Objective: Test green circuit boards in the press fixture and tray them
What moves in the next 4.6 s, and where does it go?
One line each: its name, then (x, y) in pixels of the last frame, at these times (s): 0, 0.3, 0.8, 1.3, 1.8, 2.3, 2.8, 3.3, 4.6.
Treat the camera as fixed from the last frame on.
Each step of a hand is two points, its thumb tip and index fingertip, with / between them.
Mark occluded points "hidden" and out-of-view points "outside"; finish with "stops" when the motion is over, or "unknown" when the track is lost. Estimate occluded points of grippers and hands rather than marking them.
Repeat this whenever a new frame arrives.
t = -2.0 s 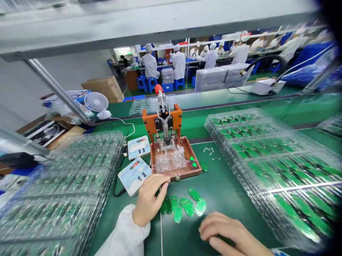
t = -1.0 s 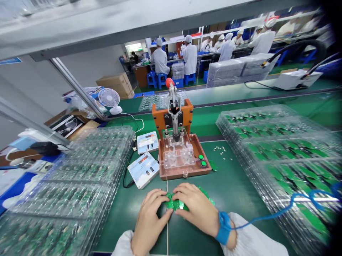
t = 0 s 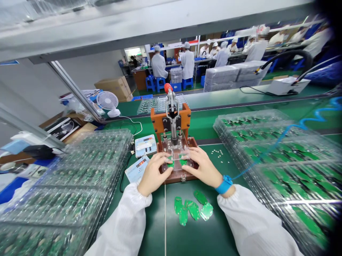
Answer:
red-handled press lever: (168, 88) (168, 88) (168, 88) (170, 82) (175, 132) stops
left hand: (170, 167)/(172, 165) (171, 167)/(172, 165) (193, 198)/(200, 191) (194, 198)/(197, 194) (195, 198)/(198, 194) (196, 199)/(198, 198) (147, 174)/(148, 150) (149, 175)/(150, 149) (145, 179)/(145, 151)
right hand: (182, 166)/(181, 160) (183, 166)/(181, 161) (195, 114)/(196, 105) (166, 62)/(152, 64) (180, 150)/(166, 143) (176, 155)/(170, 143) stops

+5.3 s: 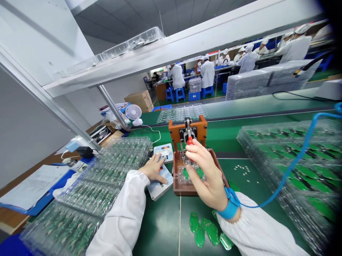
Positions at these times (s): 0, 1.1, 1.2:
left hand: (168, 186)/(164, 157) (161, 188)/(162, 158) (161, 188)/(162, 158)

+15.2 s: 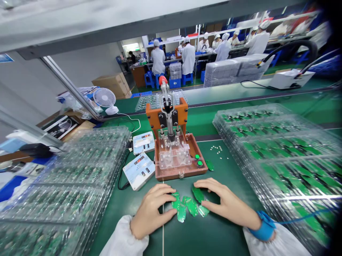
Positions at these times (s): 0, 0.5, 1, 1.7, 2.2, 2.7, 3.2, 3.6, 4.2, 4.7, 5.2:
red-handled press lever: (163, 81) (163, 81) (163, 81) (163, 81) (163, 81) (152, 94) (165, 130) (169, 131) stops
green circuit board: (176, 201) (168, 161) stops
green circuit board: (198, 194) (183, 159) (181, 160) (179, 161) (176, 161) (176, 161) (176, 161) (176, 161) (176, 161) hidden hidden
left hand: (175, 209)/(176, 203) (167, 162)/(168, 159) (168, 163)/(169, 162) (178, 181)/(182, 178) (194, 204)/(197, 193) (194, 201)/(196, 192) (195, 200)/(197, 193) (195, 197)/(197, 192) (176, 199)/(177, 195) (147, 172)/(147, 146) (146, 172)/(146, 145)
right hand: (202, 201)/(193, 188) (184, 162)/(179, 154) (182, 164)/(179, 157) (182, 165)/(178, 158) (177, 79)/(176, 68) (158, 80)/(138, 56) (174, 148)/(157, 141) (172, 152)/(164, 140) (177, 149)/(164, 138) (176, 149)/(166, 137) (174, 150)/(165, 137)

